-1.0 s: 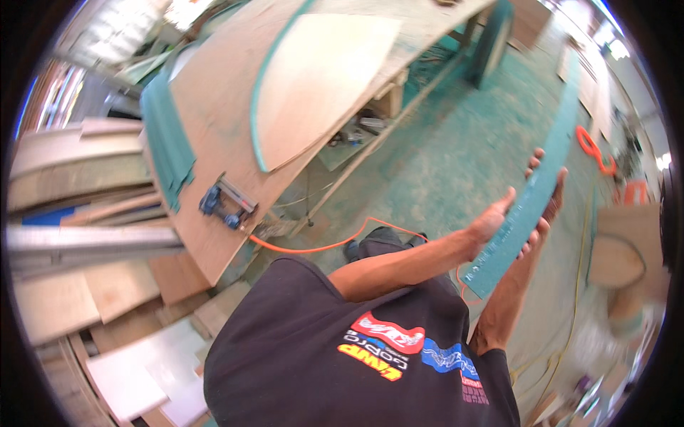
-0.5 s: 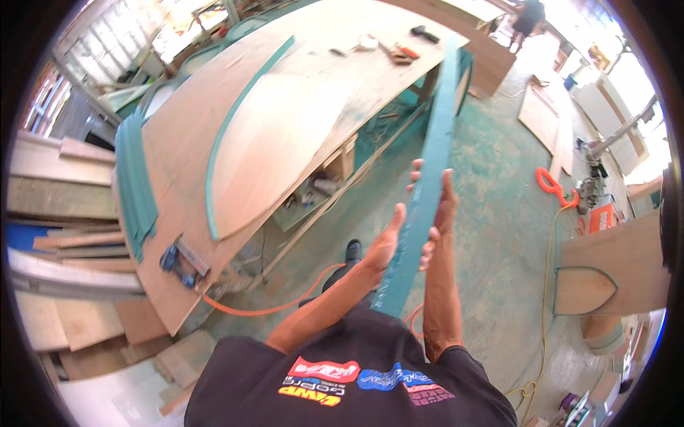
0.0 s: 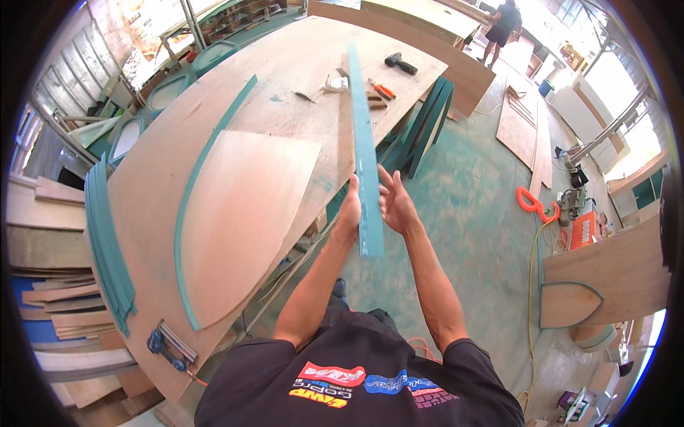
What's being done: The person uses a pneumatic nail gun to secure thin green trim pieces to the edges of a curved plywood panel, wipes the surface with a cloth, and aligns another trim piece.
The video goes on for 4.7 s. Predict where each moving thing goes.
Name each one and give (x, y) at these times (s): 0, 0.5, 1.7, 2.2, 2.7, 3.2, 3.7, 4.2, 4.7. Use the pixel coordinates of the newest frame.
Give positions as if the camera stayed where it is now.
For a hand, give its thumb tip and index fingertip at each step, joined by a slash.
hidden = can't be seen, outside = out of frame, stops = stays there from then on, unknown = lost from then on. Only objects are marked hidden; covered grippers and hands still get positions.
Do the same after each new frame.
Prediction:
long green trim strip: (363, 144) (353, 106) (367, 72) (360, 67) (366, 70) (380, 80) (377, 82) stops
orange-handled pliers: (382, 90) (382, 90) (382, 90) (388, 92) (427, 110) (425, 124) (423, 130) (420, 131) (418, 111)
left hand: (350, 175)/(383, 187) (344, 132)/(372, 142) (367, 92)/(381, 110) (359, 94)/(377, 108) (373, 85)/(387, 104) (387, 92)/(398, 110) (390, 99)/(398, 117) (381, 98)/(399, 113) (373, 98)/(397, 109)
right hand: (401, 174)/(377, 170) (413, 187)/(401, 191) (377, 103)/(380, 94) (387, 101)/(396, 102) (429, 133)/(424, 126) (434, 150)/(429, 139) (432, 153)/(430, 148) (428, 155)/(428, 153) (431, 135)/(430, 131)

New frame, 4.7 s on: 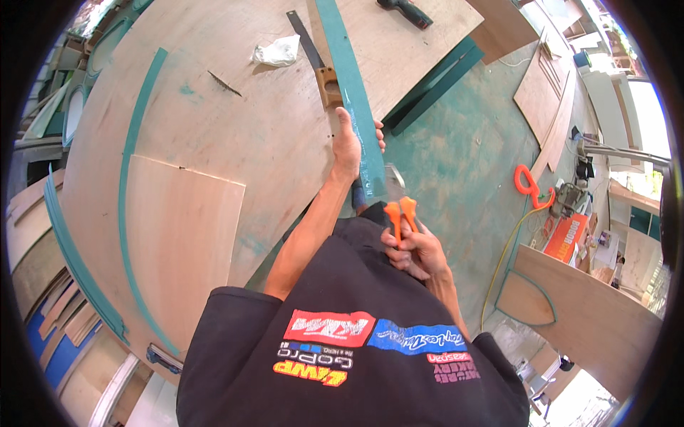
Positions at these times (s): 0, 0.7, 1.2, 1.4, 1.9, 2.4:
long green trim strip: (352, 83) (321, 59) (341, 59) (334, 66) (353, 75) (361, 80)
orange-handled pliers: (400, 208) (444, 220) (394, 162) (414, 170) (403, 212) (398, 212)
left hand: (336, 109)/(378, 129) (293, 120)/(339, 130) (312, 116)/(356, 129) (313, 119)/(356, 133) (345, 116)/(376, 137) (359, 120)/(385, 140)
right hand: (407, 247)/(411, 233) (438, 229)/(437, 226) (390, 178)/(390, 173) (409, 190)/(404, 182) (402, 237)/(404, 217) (397, 237)/(403, 221)

